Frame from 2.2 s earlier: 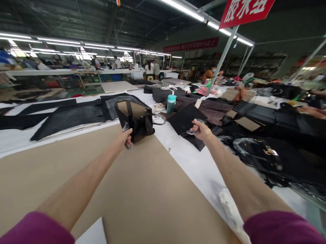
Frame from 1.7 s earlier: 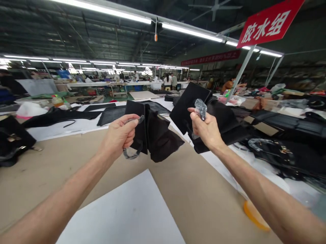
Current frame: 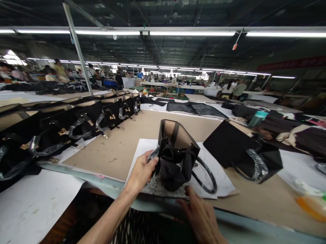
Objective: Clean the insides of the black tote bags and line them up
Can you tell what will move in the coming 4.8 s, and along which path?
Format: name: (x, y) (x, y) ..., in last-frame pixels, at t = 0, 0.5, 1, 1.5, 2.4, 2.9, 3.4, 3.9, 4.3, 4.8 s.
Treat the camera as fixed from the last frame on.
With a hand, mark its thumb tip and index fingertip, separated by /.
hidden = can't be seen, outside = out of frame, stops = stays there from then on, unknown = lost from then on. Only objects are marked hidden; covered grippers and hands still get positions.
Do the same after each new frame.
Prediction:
black tote bag with plastic-wrapped handles: (177, 156) (170, 155) (167, 157) (169, 160) (177, 163) (177, 164) (179, 167) (179, 170) (178, 168) (180, 167)
left hand: (160, 157)/(159, 156) (148, 178)/(150, 173) (142, 191)/(140, 177) (166, 152)/(167, 139) (151, 144)/(167, 135) (171, 139)/(170, 138) (167, 139)/(170, 142) (180, 139)/(178, 141) (179, 140)/(176, 139) (178, 138)/(176, 136)
right hand: (180, 200)/(181, 195) (160, 160)/(154, 153) (196, 168)/(202, 154) (185, 158)/(181, 153) (202, 156)/(197, 157) (201, 158)/(197, 157) (207, 153)/(202, 151) (209, 154)/(208, 152) (210, 149)/(208, 151) (208, 145)/(205, 145)

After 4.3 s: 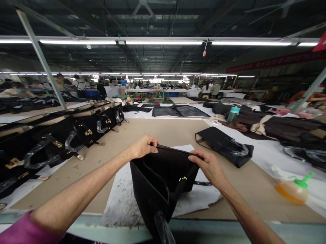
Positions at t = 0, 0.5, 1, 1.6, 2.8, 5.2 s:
left hand: (159, 152)/(155, 151) (159, 149)/(156, 148) (160, 149)/(157, 148) (157, 152)/(155, 146) (149, 153)/(149, 149) (126, 169)/(129, 169)
right hand: (192, 157)/(191, 159) (190, 153)/(187, 153) (188, 151)/(188, 154) (166, 147)/(169, 152) (149, 147)/(152, 150) (182, 156)/(186, 160)

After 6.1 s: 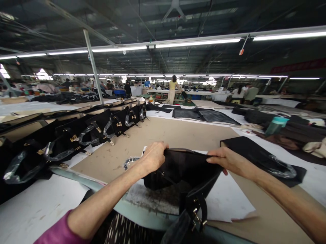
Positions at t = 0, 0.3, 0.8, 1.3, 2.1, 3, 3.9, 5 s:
black tote bag with plastic-wrapped handles: (184, 178) (185, 178) (185, 177) (186, 176) (184, 179) (172, 181) (175, 180) (173, 177)
left hand: (157, 156)/(167, 153) (159, 156)/(171, 154) (175, 159)/(175, 152) (178, 152)/(181, 153) (186, 152)/(184, 156) (182, 152)/(186, 149) (187, 151)/(187, 153) (181, 147)/(183, 142)

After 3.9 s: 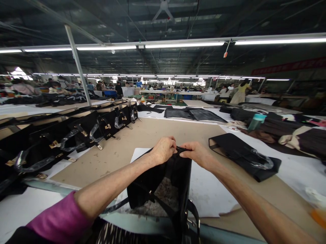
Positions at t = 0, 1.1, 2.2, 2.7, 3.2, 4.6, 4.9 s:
black tote bag with plastic-wrapped handles: (164, 182) (162, 179) (162, 178) (160, 178) (159, 178) (156, 186) (183, 199)
left hand: (176, 151)/(175, 153) (170, 148)/(172, 142) (169, 145)/(170, 145) (160, 150)/(162, 150) (156, 149)/(156, 153) (133, 163)/(134, 172) (103, 163)/(107, 157)
right hand: (182, 156)/(181, 156) (176, 149)/(176, 152) (174, 146)/(174, 149) (171, 146)/(171, 151) (165, 144)/(165, 148) (135, 165)/(141, 166) (162, 159)/(164, 160)

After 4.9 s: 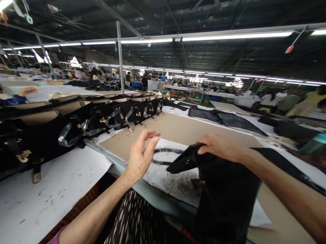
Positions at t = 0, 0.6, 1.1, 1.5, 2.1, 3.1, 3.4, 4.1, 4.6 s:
black tote bag with plastic-wrapped handles: (220, 190) (211, 167) (189, 168) (196, 173) (193, 170) (192, 168) stops
left hand: (158, 140)/(158, 136) (179, 156)/(180, 145) (168, 143)/(173, 139) (188, 148)/(203, 144) (195, 144)/(193, 146) (193, 140)/(192, 143) stops
right hand: (200, 151)/(202, 153) (243, 166)/(239, 167) (208, 185)/(211, 194) (229, 177)/(235, 167) (219, 157)/(218, 153) (218, 150)/(216, 149) (217, 150)/(213, 147) (210, 150)/(211, 151) (213, 147)/(211, 152)

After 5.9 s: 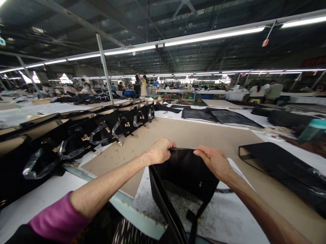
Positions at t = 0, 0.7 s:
right hand: (195, 151)/(195, 155) (187, 152)/(191, 157)

